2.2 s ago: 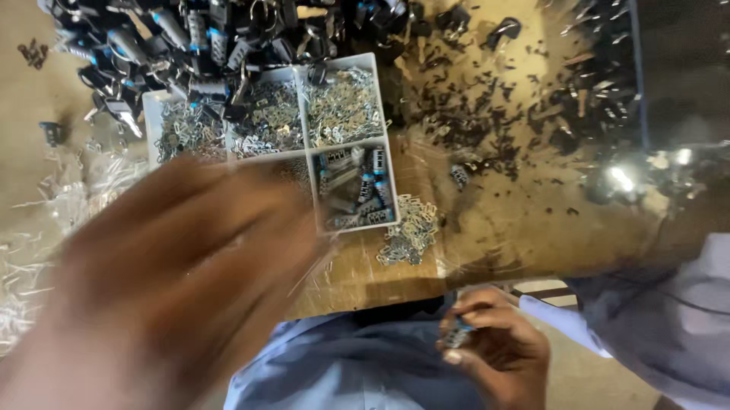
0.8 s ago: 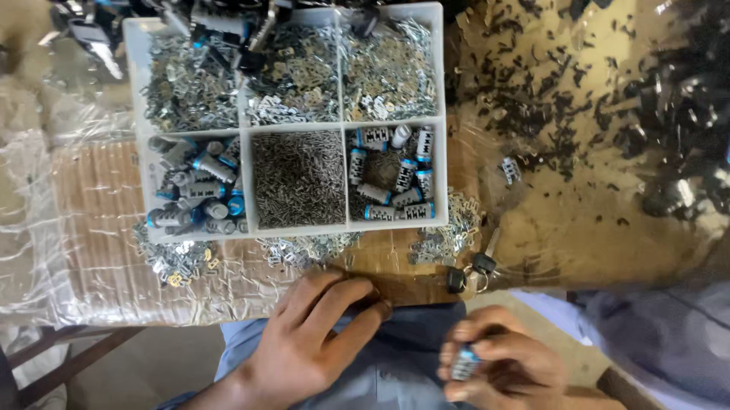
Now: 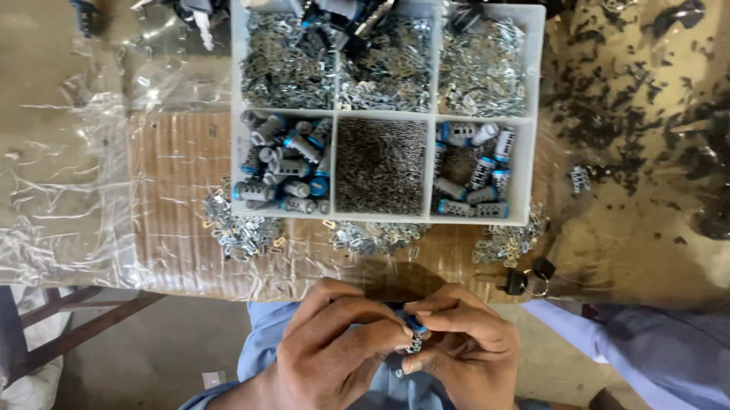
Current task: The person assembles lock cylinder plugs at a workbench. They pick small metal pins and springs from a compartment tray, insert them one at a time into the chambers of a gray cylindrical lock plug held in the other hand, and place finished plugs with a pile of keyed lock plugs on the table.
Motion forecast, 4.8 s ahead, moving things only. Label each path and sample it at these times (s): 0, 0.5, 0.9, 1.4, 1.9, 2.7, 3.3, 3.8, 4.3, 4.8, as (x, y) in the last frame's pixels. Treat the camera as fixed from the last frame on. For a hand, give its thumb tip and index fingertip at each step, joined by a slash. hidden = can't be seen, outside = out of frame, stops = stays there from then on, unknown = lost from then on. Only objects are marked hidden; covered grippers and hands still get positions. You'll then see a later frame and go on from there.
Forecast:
gray lock plug with blue cap: (415, 335) (366, 350) (386, 346) (419, 337) (416, 327) (428, 340) (403, 339) (383, 344) (383, 339) (394, 327)
left hand: (395, 340)/(400, 333) (326, 322)/(300, 287) (292, 308)/(273, 271) (367, 324)/(369, 318) (396, 356)/(407, 342) (366, 339)/(357, 327) (384, 365)/(389, 347) (314, 297)/(291, 253) (302, 307)/(288, 278) (368, 340)/(369, 330)
right hand: (411, 357)/(423, 320) (363, 376)/(364, 331) (378, 372)/(387, 325) (412, 353)/(425, 312) (413, 354)/(422, 322) (418, 362)/(434, 319) (396, 363)/(402, 325) (377, 364)/(380, 318) (376, 358)/(383, 315) (388, 351)/(396, 308)

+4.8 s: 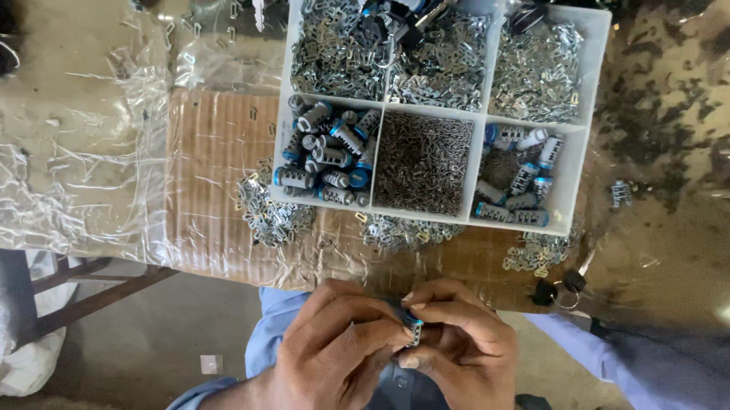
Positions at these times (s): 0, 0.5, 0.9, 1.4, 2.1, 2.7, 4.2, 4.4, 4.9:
gray lock plug with blue cap: (413, 329) (407, 339) (436, 347) (442, 336) (443, 344) (428, 340) (442, 298) (443, 296) (447, 302)
left hand: (388, 340)/(392, 330) (358, 324)/(347, 295) (321, 307)/(318, 299) (416, 363)/(435, 354) (379, 312)/(388, 284) (404, 355)/(417, 351) (446, 330)/(442, 311) (445, 323)/(441, 302) (444, 325)/(434, 299)
right hand: (405, 353)/(416, 310) (401, 362)/(409, 325) (424, 367)/(443, 324) (433, 363)/(445, 323) (431, 361)/(449, 324) (423, 360)/(437, 325) (454, 318)/(465, 295) (447, 318)/(464, 293) (447, 320)/(461, 308)

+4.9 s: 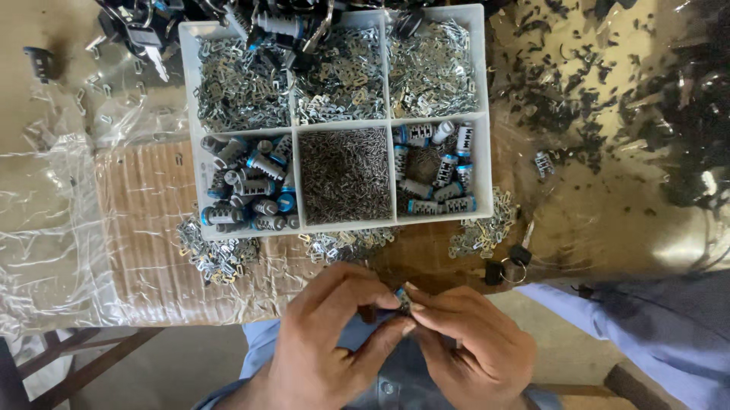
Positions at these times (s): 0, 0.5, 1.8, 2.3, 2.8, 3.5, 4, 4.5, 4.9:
gray lock plug with blue cap: (404, 301) (408, 306) (399, 320) (455, 307) (513, 294) (393, 322) hidden hidden hidden
gray lock plug with blue cap: (416, 189) (416, 189) (416, 189) (416, 189) (416, 189) (416, 189) (416, 189) (416, 189) (414, 162)
black-headed keys on a ring: (508, 264) (508, 264) (508, 264) (508, 264) (411, 314) (345, 336) hidden hidden hidden
left hand: (404, 323)/(388, 300) (412, 332)/(411, 316) (391, 356)/(395, 341) (452, 376)/(443, 346) (427, 325)/(425, 294) (376, 324)/(355, 313) (388, 297)/(380, 279) (358, 260)/(359, 243) (324, 201)/(327, 181)
right hand: (412, 317)/(418, 303) (413, 331)/(428, 312) (393, 346)/(408, 315) (457, 382)/(461, 359) (512, 303)/(546, 283) (413, 333)/(423, 313) outside (459, 255)/(453, 242) (429, 184)/(424, 171)

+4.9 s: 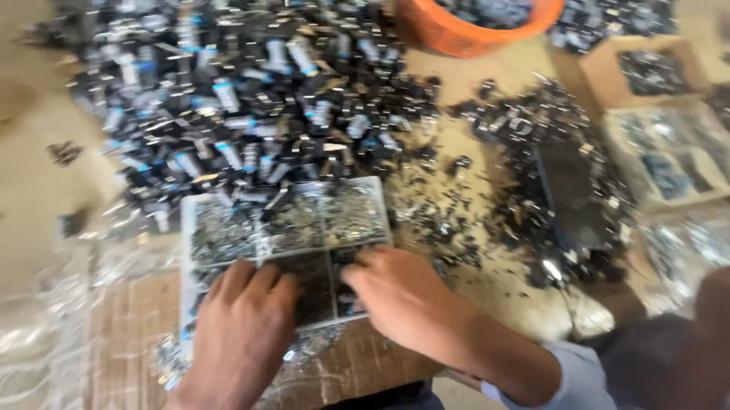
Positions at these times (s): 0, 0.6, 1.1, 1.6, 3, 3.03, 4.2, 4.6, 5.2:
gray lock plug with blue cap: (346, 277) (336, 243) (329, 263) (329, 267) (316, 280) (316, 280) (330, 260) (324, 271) (327, 257)
left hand: (283, 317)/(286, 298) (314, 292)/(304, 279) (314, 297)/(309, 285) (313, 294)/(307, 287) (314, 299)/(301, 292) (315, 297)/(302, 290) (312, 295)/(302, 287) (312, 289)/(298, 279) (307, 282)/(295, 271)
right hand: (365, 293)/(360, 284) (339, 257)/(329, 226) (336, 291)/(334, 252) (341, 286)/(338, 254) (332, 296)/(331, 276) (333, 293)/(330, 274) (337, 283)/(345, 253) (337, 288)/(341, 262) (334, 275)/(336, 246)

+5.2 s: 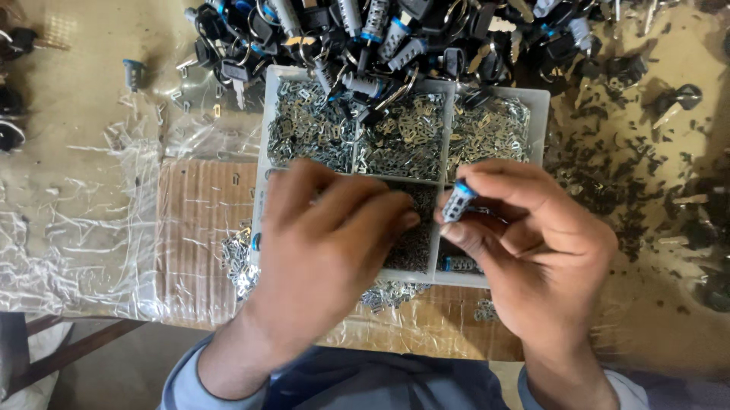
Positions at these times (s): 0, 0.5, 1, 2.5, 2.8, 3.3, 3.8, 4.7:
gray lock plug with blue cap: (457, 202) (445, 222) (435, 229) (446, 221) (438, 232) (455, 214) (445, 230) (448, 231)
left hand: (410, 220)/(400, 204) (414, 238)/(409, 231) (407, 243)/(395, 245) (417, 244)/(413, 229) (415, 247)/(411, 235) (407, 235)/(404, 224) (412, 244)/(400, 235) (419, 239)/(406, 220)
right hand: (448, 221)/(466, 185) (448, 232)/(459, 202) (444, 243)/(453, 221) (451, 230)/(464, 199) (449, 239)/(460, 219) (452, 226)/(471, 190) (450, 233)/(462, 209) (448, 240)/(462, 212)

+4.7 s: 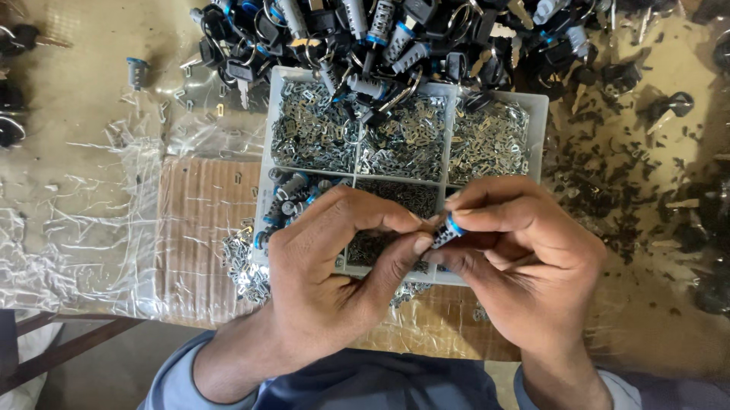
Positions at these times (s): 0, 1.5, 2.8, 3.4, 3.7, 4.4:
gray lock plug with blue cap: (447, 231) (488, 200) (473, 383) outside (603, 374) (564, 315)
black-headed keys on a ring: (672, 108) (672, 108) (672, 243) (572, 364) (474, 403) (531, 324)
left hand: (420, 239)/(407, 219) outside (618, 230)/(617, 249) (503, 381)/(534, 360) outside (445, 353)/(464, 342)
right hand: (447, 240)/(461, 212) (477, 222)/(500, 187) (465, 405)/(483, 373) outside (582, 390)/(634, 372) (547, 341)/(590, 324)

